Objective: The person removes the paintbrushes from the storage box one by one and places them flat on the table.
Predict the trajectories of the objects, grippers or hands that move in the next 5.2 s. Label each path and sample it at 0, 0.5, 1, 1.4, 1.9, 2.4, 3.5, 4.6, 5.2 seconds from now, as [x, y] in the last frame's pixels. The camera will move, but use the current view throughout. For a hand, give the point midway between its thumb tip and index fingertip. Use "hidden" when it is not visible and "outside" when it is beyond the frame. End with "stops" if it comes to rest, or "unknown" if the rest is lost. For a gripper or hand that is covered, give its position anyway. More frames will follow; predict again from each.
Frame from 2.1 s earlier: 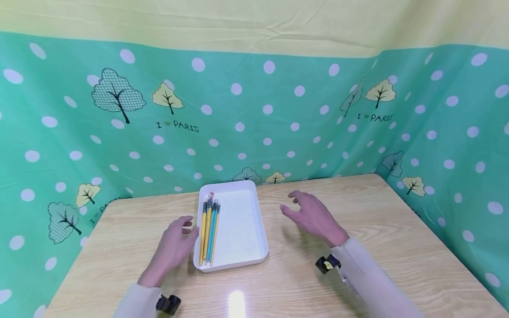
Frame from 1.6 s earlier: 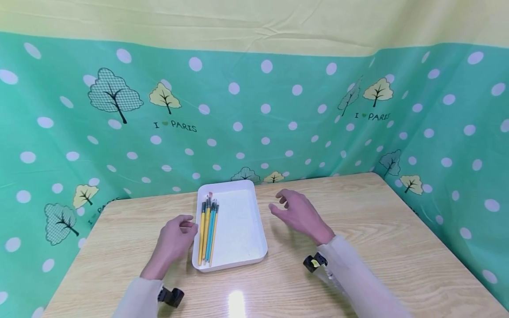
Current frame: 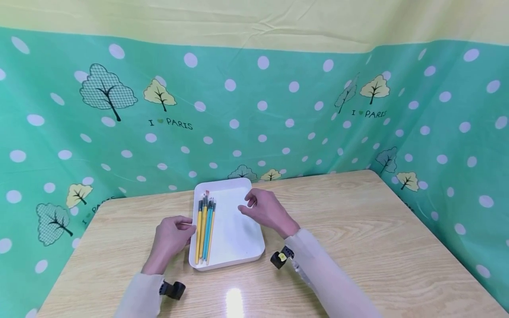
right hand: [239, 205] [232, 208] [223, 212] [220, 212] [214, 215] [210, 219] [206, 225] stops

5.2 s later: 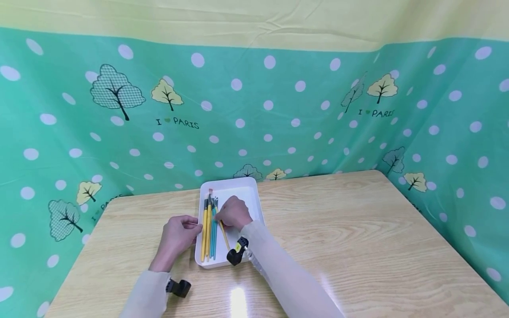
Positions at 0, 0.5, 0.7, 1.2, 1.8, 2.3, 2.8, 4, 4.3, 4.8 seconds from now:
thin yellow paintbrush: [223, 228] [224, 228] [226, 227] [228, 226] [233, 224] [238, 223] [245, 221] [258, 220] [262, 218] [269, 215]
right hand: [213, 222] [214, 219] [216, 219] [219, 215] [225, 213] [230, 211] [238, 210] [251, 207] [255, 206] [262, 203]

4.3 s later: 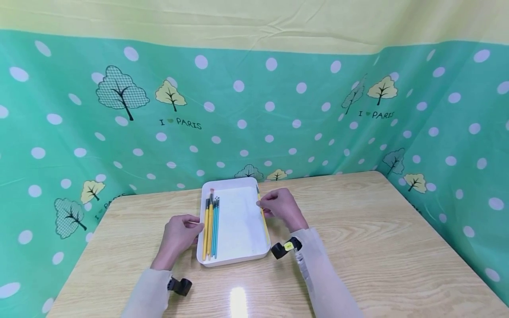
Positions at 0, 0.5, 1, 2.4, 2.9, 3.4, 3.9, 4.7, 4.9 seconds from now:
thin yellow paintbrush: [263, 217] [270, 214] [276, 215] stops
right hand: [256, 205] [263, 203] [269, 204] [272, 209] [272, 211] [272, 211] [275, 204] [259, 200] [253, 200]

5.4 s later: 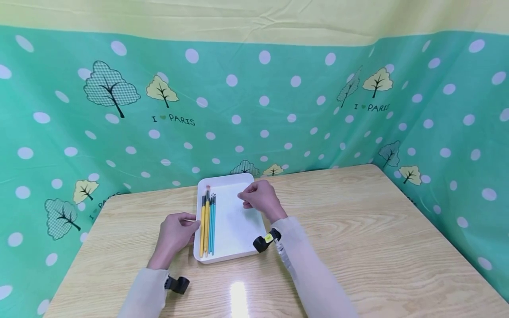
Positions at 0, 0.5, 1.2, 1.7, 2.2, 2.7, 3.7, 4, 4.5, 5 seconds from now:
right hand: [237, 197] [226, 202] [214, 210] [205, 217] [202, 223] [202, 221] [199, 219] [202, 217] [202, 219] [205, 215]

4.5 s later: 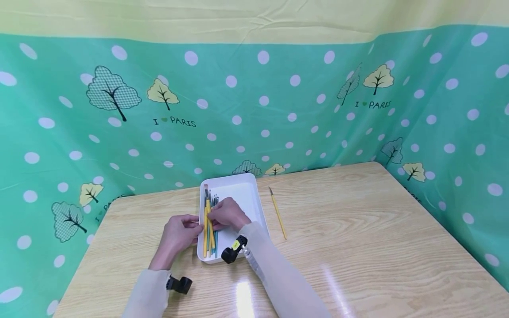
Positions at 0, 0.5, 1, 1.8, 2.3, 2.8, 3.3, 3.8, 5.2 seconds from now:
thick yellow paintbrush with pink bristles: [210, 216] [213, 214] [220, 211] [232, 207] [237, 205] [247, 201] [258, 197] [267, 196] [285, 200]
right hand: [205, 219] [207, 216] [215, 213] [228, 206] [233, 204] [243, 200] [255, 197] [264, 195] [284, 200]

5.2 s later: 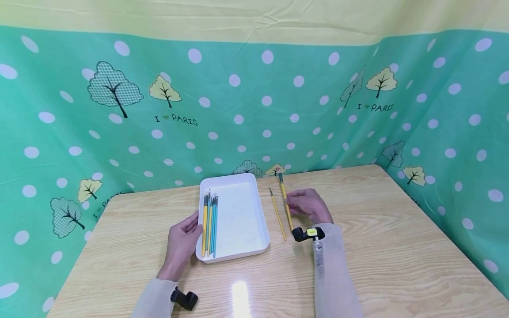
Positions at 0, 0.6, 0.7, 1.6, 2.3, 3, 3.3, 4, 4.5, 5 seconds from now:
right hand: [284, 201] [287, 205] [287, 205] [287, 209] [287, 208] [287, 205] [286, 200] [272, 193] [256, 188] [240, 193]

